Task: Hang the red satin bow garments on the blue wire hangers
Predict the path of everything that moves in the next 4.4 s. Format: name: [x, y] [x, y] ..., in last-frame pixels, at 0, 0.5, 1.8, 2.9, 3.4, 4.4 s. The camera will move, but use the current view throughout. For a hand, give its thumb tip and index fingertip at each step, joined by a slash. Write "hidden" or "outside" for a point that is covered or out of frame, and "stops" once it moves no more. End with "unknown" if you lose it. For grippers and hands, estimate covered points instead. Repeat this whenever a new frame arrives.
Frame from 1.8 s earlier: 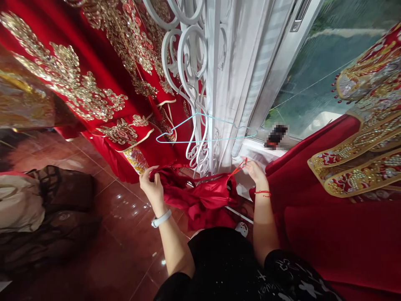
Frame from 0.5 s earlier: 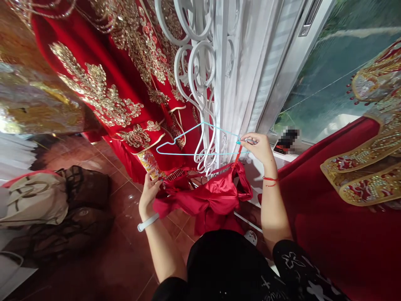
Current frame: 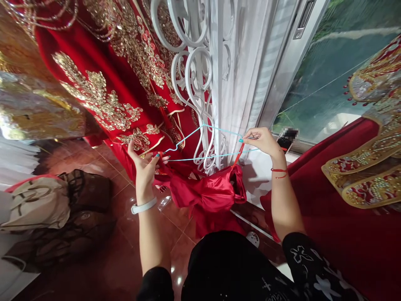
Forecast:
left hand: [160, 156]/[136, 142] [153, 148]/[131, 131] unknown
right hand: [238, 141]/[244, 142] [239, 143]/[246, 144] [236, 141]/[241, 142] [249, 175]/[254, 178] [261, 143]/[258, 138] [191, 152]/[184, 147]

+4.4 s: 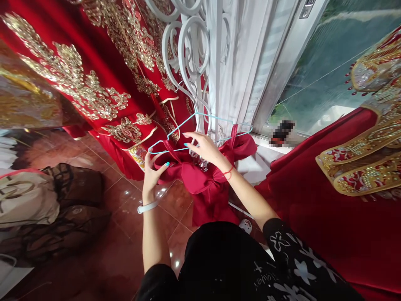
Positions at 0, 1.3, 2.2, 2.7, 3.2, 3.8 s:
red satin bow garment: [208, 182] [209, 178] [217, 175] [203, 173] [207, 178] [206, 180]
left hand: [168, 164]/[153, 145] [173, 137]/[173, 127] [231, 137]/[232, 141] [229, 142]/[229, 134] [170, 142]/[152, 129] [162, 141]/[157, 131]
right hand: [186, 144]/[179, 138] [249, 140]/[252, 135] [242, 122]/[238, 126] [247, 132]/[243, 125] [230, 134]/[224, 126] [231, 136]/[228, 129]

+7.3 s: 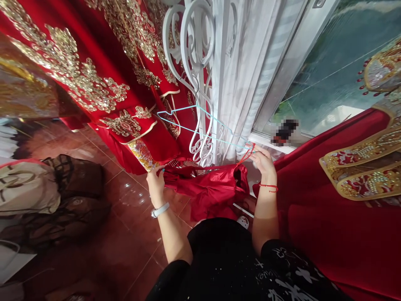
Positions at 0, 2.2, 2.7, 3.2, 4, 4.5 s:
red satin bow garment: [210, 189] [209, 189] [206, 187] [202, 183] [206, 180] [208, 182]
right hand: [251, 152]/[250, 148] [235, 141]/[237, 142] [241, 130]/[240, 133] [239, 131]/[240, 133] [236, 128]/[235, 131] unknown

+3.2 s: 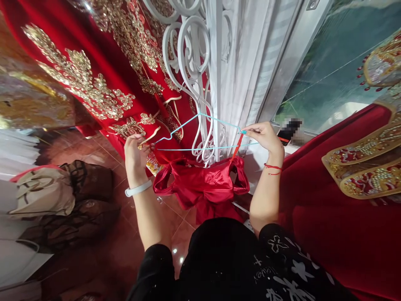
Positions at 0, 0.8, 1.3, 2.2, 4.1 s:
red satin bow garment: [204, 184] [208, 181] [209, 182] [206, 187] [213, 181]
left hand: [141, 140]/[137, 138] [149, 126]/[147, 124] [161, 142]/[160, 133] [168, 175]/[160, 179] [175, 143]/[174, 143]

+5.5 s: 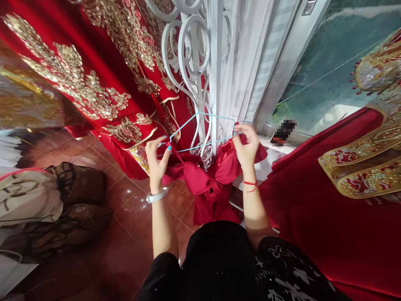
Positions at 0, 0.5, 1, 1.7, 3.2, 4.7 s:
red satin bow garment: [210, 181] [208, 176] [209, 175] [209, 177] [201, 176] [206, 180]
left hand: [170, 149]/[165, 142] [160, 163]/[153, 154] [178, 142]/[177, 138] [178, 136]/[181, 130] [234, 146]/[233, 140] [162, 145]/[161, 128]
right hand: [235, 137]/[231, 130] [170, 149]/[168, 150] [175, 151]/[171, 154] [246, 146]/[245, 137] [246, 128]/[242, 126] [235, 135]/[231, 125]

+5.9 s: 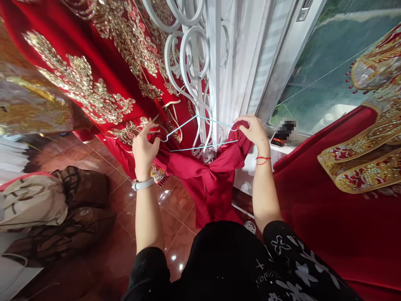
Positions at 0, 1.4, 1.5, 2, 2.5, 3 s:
red satin bow garment: [207, 176] [208, 191] [209, 191] [213, 194] [219, 187] [221, 193]

